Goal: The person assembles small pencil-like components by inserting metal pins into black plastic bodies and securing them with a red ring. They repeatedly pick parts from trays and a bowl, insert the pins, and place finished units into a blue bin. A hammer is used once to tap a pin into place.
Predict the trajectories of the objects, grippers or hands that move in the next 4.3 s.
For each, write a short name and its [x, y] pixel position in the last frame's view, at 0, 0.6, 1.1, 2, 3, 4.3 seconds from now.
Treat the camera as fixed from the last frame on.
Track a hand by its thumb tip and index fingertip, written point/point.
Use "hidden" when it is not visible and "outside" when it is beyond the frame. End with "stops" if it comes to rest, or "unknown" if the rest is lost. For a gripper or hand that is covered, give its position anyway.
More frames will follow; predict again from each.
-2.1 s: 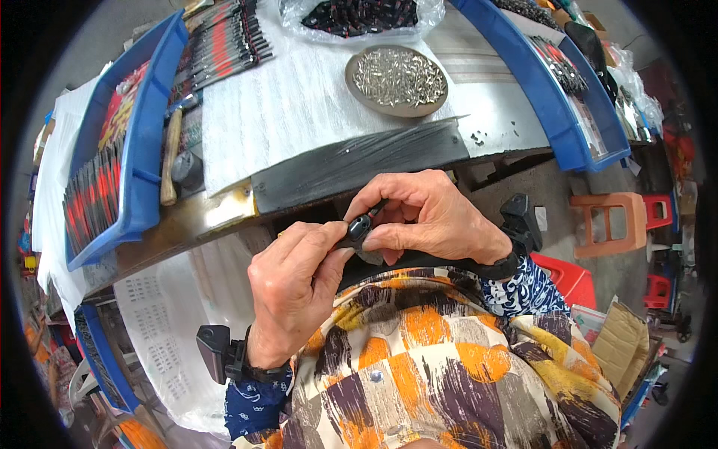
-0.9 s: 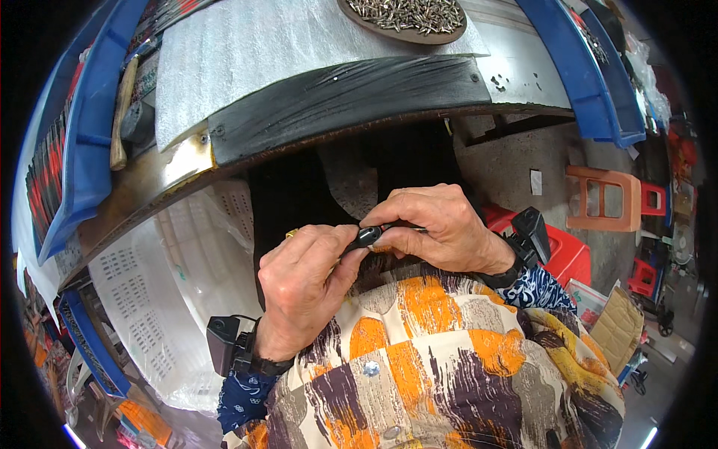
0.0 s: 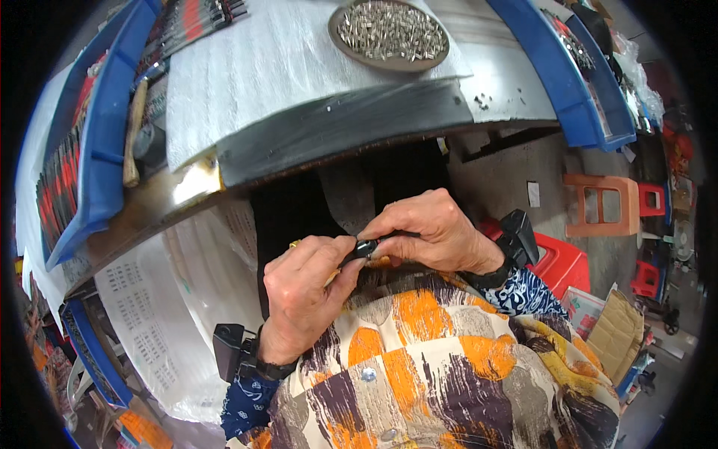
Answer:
black and red drawing compass: [358, 251] [323, 198] [295, 173] [308, 179] [341, 201] [344, 199]
small silver metal pin: hidden hidden hidden [402, 76] [347, 187] [346, 188]
left hand: [355, 260]/[350, 245] [321, 212]/[313, 189] [299, 185]/[289, 161] [307, 194]/[298, 171] [333, 219]/[330, 188] [332, 215]/[336, 186]
right hand: [375, 256]/[364, 236] [412, 122]/[412, 98] [408, 85]/[422, 67] [413, 74]/[413, 64] [362, 184]/[365, 167] [360, 193]/[363, 179]

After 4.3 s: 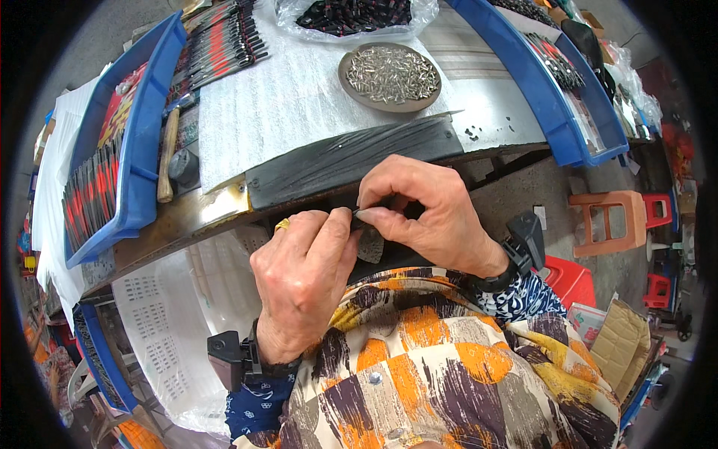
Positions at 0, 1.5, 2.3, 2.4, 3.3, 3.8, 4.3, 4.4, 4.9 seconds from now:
black and red drawing compass: [353, 221] [358, 210] [340, 176] [336, 175] [332, 182] [335, 190] [345, 195] stops
small silver metal pin: hidden hidden hidden hidden hidden [405, 128] [365, 194] stops
left hand: [344, 235]/[346, 210] [347, 222]/[352, 201] [334, 188]/[330, 168] [330, 192]/[323, 170] [327, 200]/[321, 179] [332, 206]/[325, 187] [338, 215]/[334, 192] stops
right hand: [367, 216]/[369, 204] [361, 195]/[365, 203] [413, 124]/[413, 100] [409, 123]/[411, 101] [413, 115]/[416, 105] [412, 129]/[415, 121] [371, 196]/[375, 187] [370, 196]/[374, 188] [369, 201]/[381, 195]

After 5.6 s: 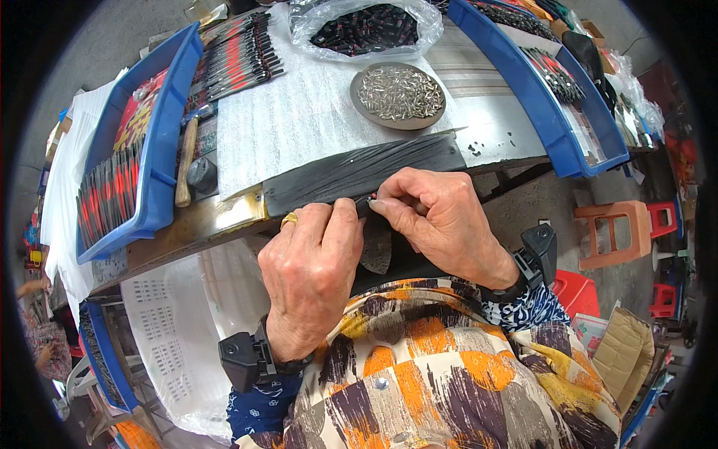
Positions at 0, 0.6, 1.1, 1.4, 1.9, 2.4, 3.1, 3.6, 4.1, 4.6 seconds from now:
black and red drawing compass: [361, 208] [363, 208] [364, 211] [365, 218] [371, 223] stops
left hand: [350, 223]/[348, 204] [345, 228]/[349, 205] [355, 226]/[353, 206] [360, 232]/[358, 209] [358, 236]/[361, 217] [365, 236]/[364, 216] stops
right hand: [377, 207]/[388, 204] [375, 203]/[386, 203] [376, 205]/[381, 204] [377, 205]/[368, 208] [377, 208]/[375, 215] stops

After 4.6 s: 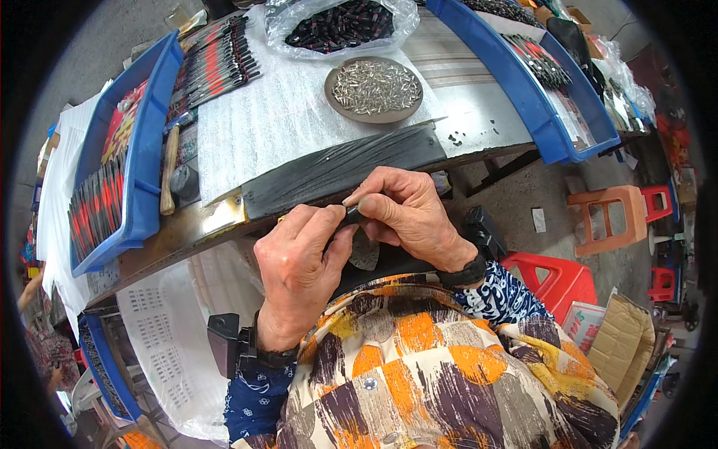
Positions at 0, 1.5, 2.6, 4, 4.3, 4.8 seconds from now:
black and red drawing compass: [349, 217] [350, 218] [352, 218] [352, 226] [351, 234] [353, 233]
left hand: [344, 231]/[341, 213] [349, 232]/[342, 215] [346, 229]/[345, 211] [353, 231]/[349, 228] [354, 228]/[349, 238] [358, 232]/[354, 242]
right hand: [361, 200]/[357, 208] [366, 197]/[358, 210] [353, 201]/[353, 204] [362, 209]/[355, 215] [359, 226]/[348, 228] [364, 222]/[357, 231]

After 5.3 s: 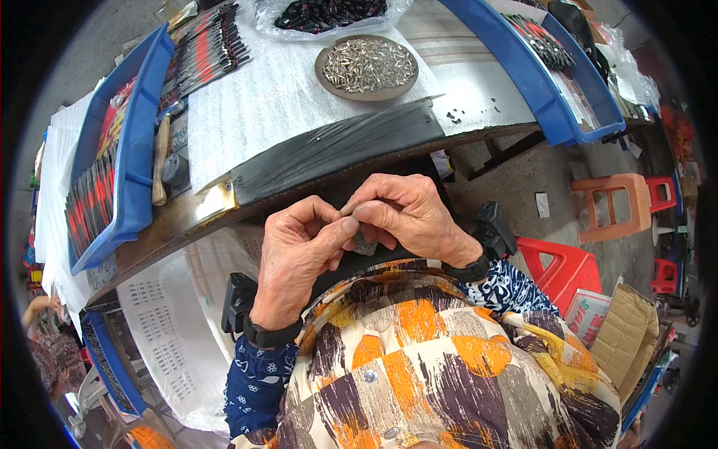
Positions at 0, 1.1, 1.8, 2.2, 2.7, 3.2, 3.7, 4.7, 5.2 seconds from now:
black and red drawing compass: [348, 219] [348, 212] [343, 208] [331, 211] [120, 161] [81, 57] [203, 8] [217, 1] outside
left hand: [353, 219]/[347, 228] [356, 213]/[350, 222] [350, 208]/[347, 218] [332, 221]/[329, 198] [141, 201]/[137, 177] [75, 112]/[80, 98] [186, 45]/[187, 36] [199, 40]/[201, 29] [203, 12]/[205, 6]
right hand: [356, 212]/[347, 217] [357, 205]/[354, 211] [352, 198]/[348, 208] [358, 183]/[348, 191] [408, 153]/[395, 151] [452, 117]/[443, 113] [438, 116]/[432, 108] [434, 131]/[434, 118] [433, 127]/[432, 113]

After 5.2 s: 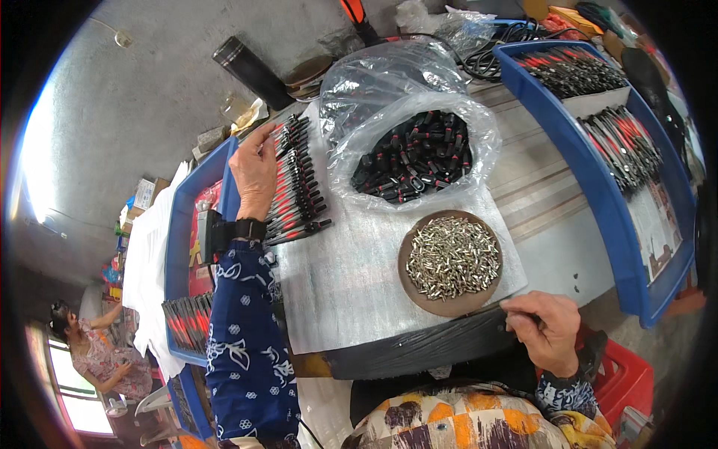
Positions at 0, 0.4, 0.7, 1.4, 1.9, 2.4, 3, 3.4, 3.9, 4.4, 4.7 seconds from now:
left hand: [270, 137]/[271, 126] outside unknown
right hand: [506, 319]/[507, 306] [501, 307]/[502, 295] [510, 289]/[505, 279] [523, 288]/[518, 281] [531, 316]/[525, 308] [614, 308]/[608, 298] [615, 251]/[612, 245] [627, 190]/[625, 182] [566, 63]/[566, 60] [540, 62]/[546, 51] [536, 59]/[535, 43]

